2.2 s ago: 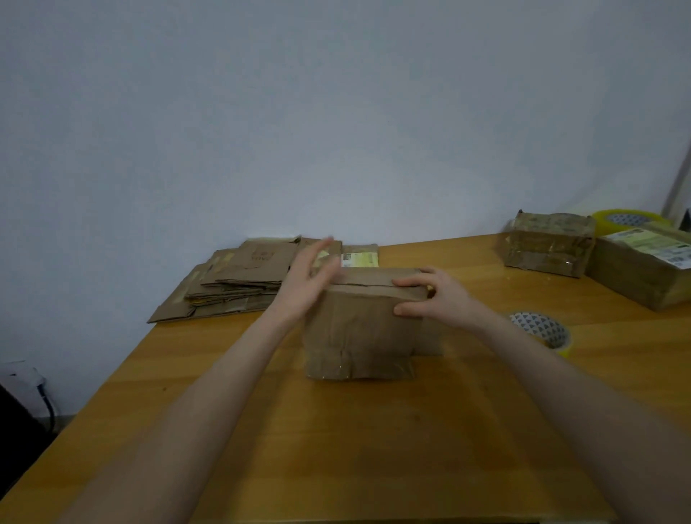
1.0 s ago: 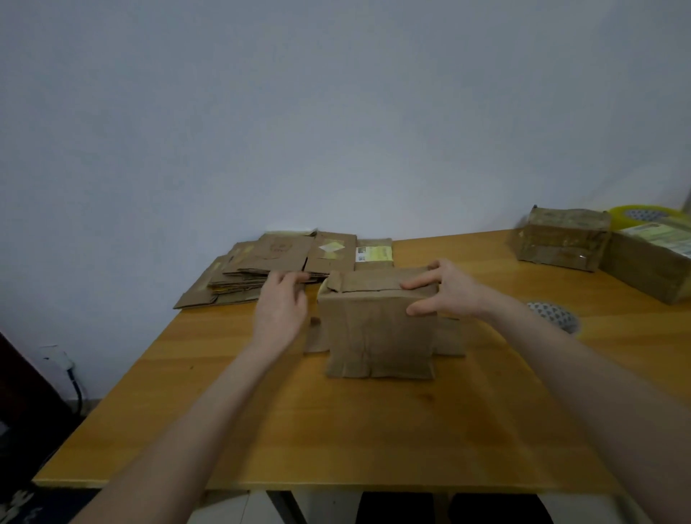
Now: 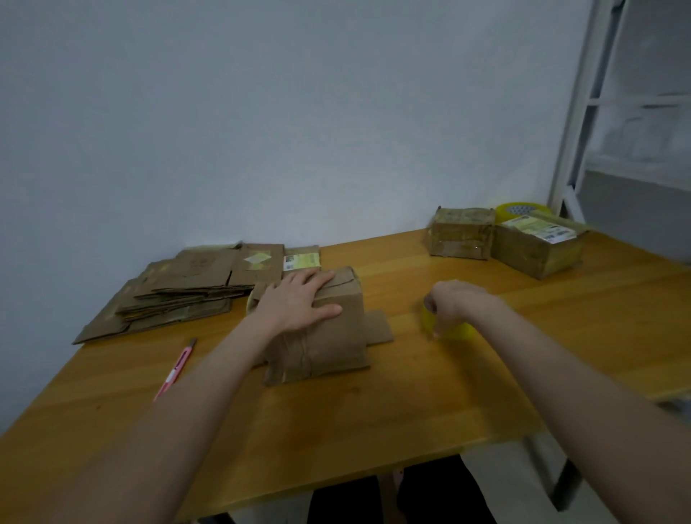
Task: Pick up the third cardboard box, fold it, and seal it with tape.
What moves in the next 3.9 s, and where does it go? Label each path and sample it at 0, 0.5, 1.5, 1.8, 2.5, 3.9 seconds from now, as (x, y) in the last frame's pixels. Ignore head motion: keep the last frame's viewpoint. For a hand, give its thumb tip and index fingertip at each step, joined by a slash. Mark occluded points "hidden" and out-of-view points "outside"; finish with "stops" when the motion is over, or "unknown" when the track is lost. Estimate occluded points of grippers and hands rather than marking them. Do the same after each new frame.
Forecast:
yellow tape roll: (448, 318) (331, 245) (295, 248) (302, 248) (290, 255) (293, 250)
left hand: (341, 305)/(333, 269) (331, 294)/(321, 267) (275, 243)/(275, 251) (254, 251)/(253, 256) (229, 276)/(230, 279) (295, 314)/(278, 257)
right hand: (436, 332)/(444, 318) (336, 221)/(331, 229) (305, 259)/(293, 231) (301, 249)/(290, 230) (278, 255)/(276, 229) (313, 264)/(311, 247)

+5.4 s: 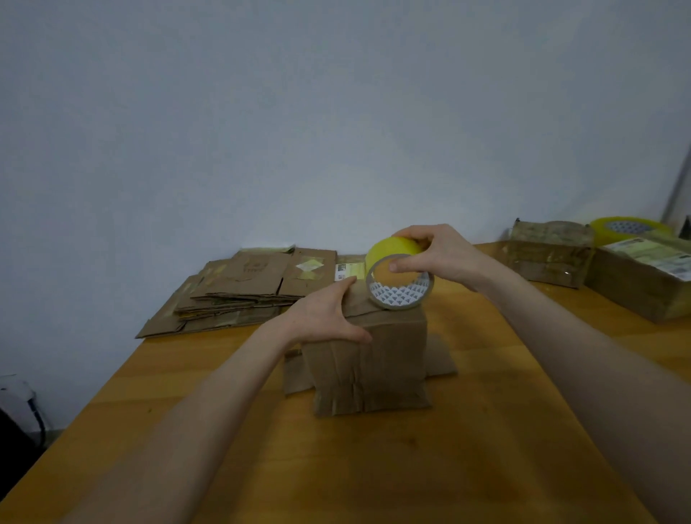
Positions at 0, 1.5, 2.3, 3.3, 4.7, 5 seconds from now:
brown cardboard box with white shipping label: (367, 351) (370, 345) (361, 344) (350, 350) (342, 349) (343, 349)
yellow tape roll: (398, 274) (461, 298) (458, 314) (452, 326) (468, 334) (450, 338)
left hand: (375, 340)/(357, 273) (358, 332)/(347, 275) (427, 326)/(431, 285) (440, 321)/(415, 273) (408, 323)/(397, 282) (319, 322)/(316, 302)
right hand: (387, 267)/(387, 244) (435, 287)/(430, 266) (435, 300)/(431, 285) (429, 313)/(428, 291) (451, 329)/(454, 299) (433, 332)/(440, 304)

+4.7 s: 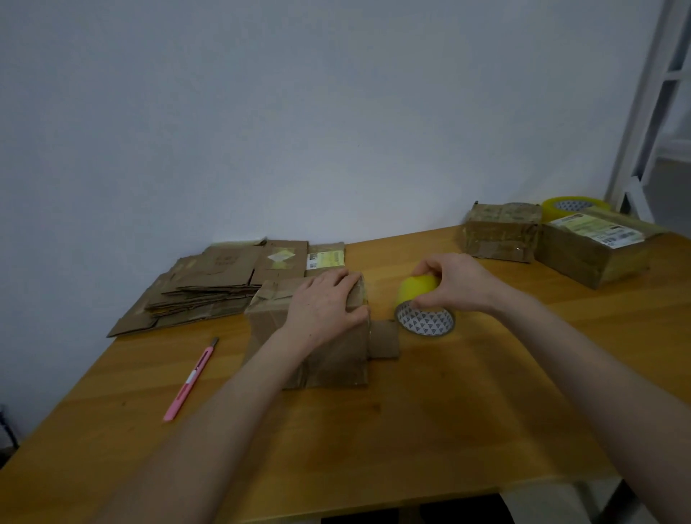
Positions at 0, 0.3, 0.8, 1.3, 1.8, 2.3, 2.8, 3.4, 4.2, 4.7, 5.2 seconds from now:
yellow tape roll: (424, 306) (409, 311) (412, 311) (423, 317) (425, 310) (424, 322) (430, 308) (419, 319) (433, 304) (434, 309) (429, 315)
pink utility knife: (191, 379) (191, 379) (194, 365) (359, 280) (357, 280) (378, 305) (377, 307) stops
left hand: (370, 301)/(360, 263) (284, 303)/(281, 285) (199, 371)/(191, 371) (371, 275)/(357, 269) (364, 288)/(354, 281) (375, 316)/(368, 297) (381, 299)/(368, 309) (372, 297)/(362, 308) (375, 299)/(364, 312) (374, 313)/(361, 310) (377, 298)/(365, 312)
right hand: (408, 303)/(411, 275) (393, 307)/(399, 282) (392, 315)/(404, 284) (400, 296)/(413, 285) (399, 291)/(404, 277) (400, 296)/(403, 292) (404, 291)/(411, 279) (408, 288)/(401, 281) (405, 303)/(405, 268) (401, 295)/(407, 278) (407, 293)/(408, 286)

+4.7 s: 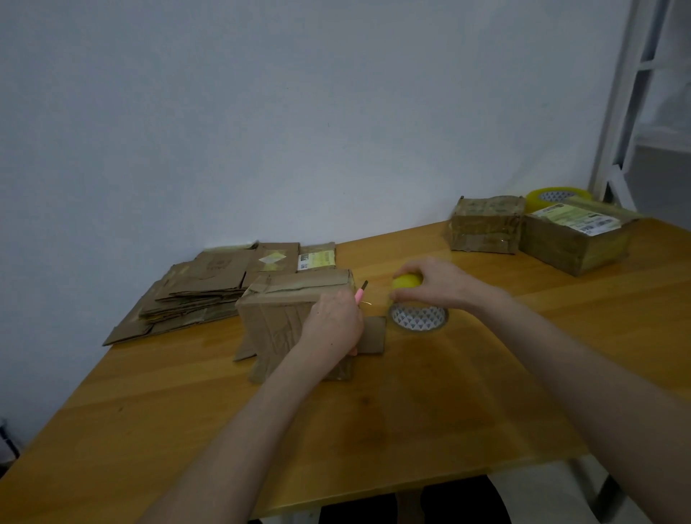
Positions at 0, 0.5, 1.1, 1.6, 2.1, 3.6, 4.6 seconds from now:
yellow tape roll: (418, 303) (414, 308) (416, 315) (413, 315) (414, 311) (413, 311) (398, 303)
pink utility knife: (356, 301) (358, 304) (363, 304) (362, 305) (363, 306) hidden (183, 403)
left hand: (361, 309)/(348, 306) (363, 294)/(352, 309) (367, 298)/(354, 320) (367, 303)/(354, 316) (367, 294)/(353, 315) (361, 315)/(347, 337) (318, 307)/(322, 291)
right hand: (385, 290)/(392, 273) (392, 288)/(393, 281) (384, 287)/(387, 288) (385, 287)/(387, 291) (387, 283)/(392, 285) (387, 279)/(395, 286) (390, 266)/(393, 270)

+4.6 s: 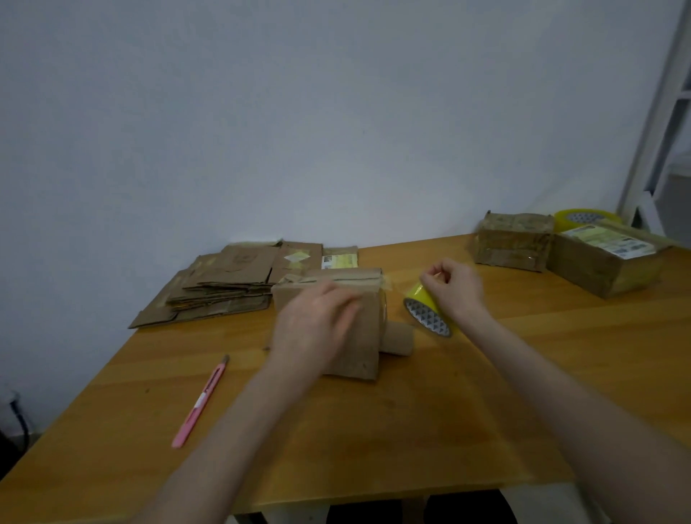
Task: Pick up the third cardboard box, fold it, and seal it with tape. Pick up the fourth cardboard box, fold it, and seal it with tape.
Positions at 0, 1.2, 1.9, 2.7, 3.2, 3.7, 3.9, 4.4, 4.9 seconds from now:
brown cardboard box with white shipping label: (329, 322) (329, 322) (335, 316) (356, 269) (359, 281) (440, 210) (489, 196) (530, 211) (535, 205)
yellow tape roll: (430, 309) hidden (526, 339) stops
left hand: (357, 306)/(359, 290) (461, 271)/(460, 255) (304, 271)/(296, 274) (347, 249)/(293, 232) (312, 267)/(294, 254) (410, 210)/(396, 184) (467, 185)/(455, 162) (502, 209)/(492, 189) (353, 258)/(347, 238)
right hand: (422, 272)/(426, 277) (494, 287)/(497, 268) (348, 278)/(376, 265) (384, 250)/(394, 244) (394, 261)/(401, 248) (493, 203)/(509, 179) (529, 188)/(561, 159) (523, 207)/(541, 180) (382, 248)/(382, 231)

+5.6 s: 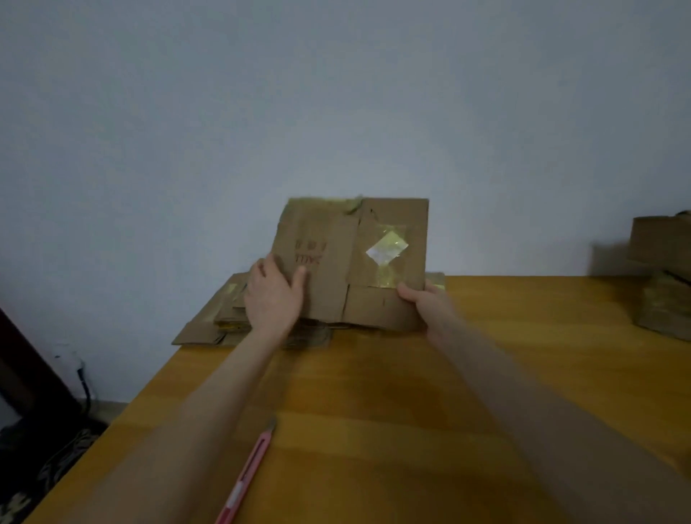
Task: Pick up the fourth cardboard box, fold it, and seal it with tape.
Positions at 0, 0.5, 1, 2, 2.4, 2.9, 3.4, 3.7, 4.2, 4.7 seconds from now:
brown cardboard box with red lettering: (348, 261) (443, 355) (447, 389) (455, 401) (455, 399) (456, 398) (454, 392) (455, 394) (454, 384) (443, 383)
left hand: (301, 264)/(267, 251) (399, 374)/(355, 316) (424, 388)/(355, 283) (438, 365)/(439, 299) (473, 412)/(452, 312) (472, 405)/(428, 307) (466, 397)/(432, 312) (482, 399)/(442, 295) (493, 392)/(464, 302) (462, 377)/(432, 302)
right hand: (395, 286)/(400, 283) (512, 380)/(564, 313) (601, 466)/(594, 289) (521, 409)/(545, 257) (508, 410)/(486, 308) (520, 414)/(498, 313) (513, 397)/(511, 314) (503, 404)/(519, 295) (496, 412)/(518, 297) (466, 389)/(479, 292)

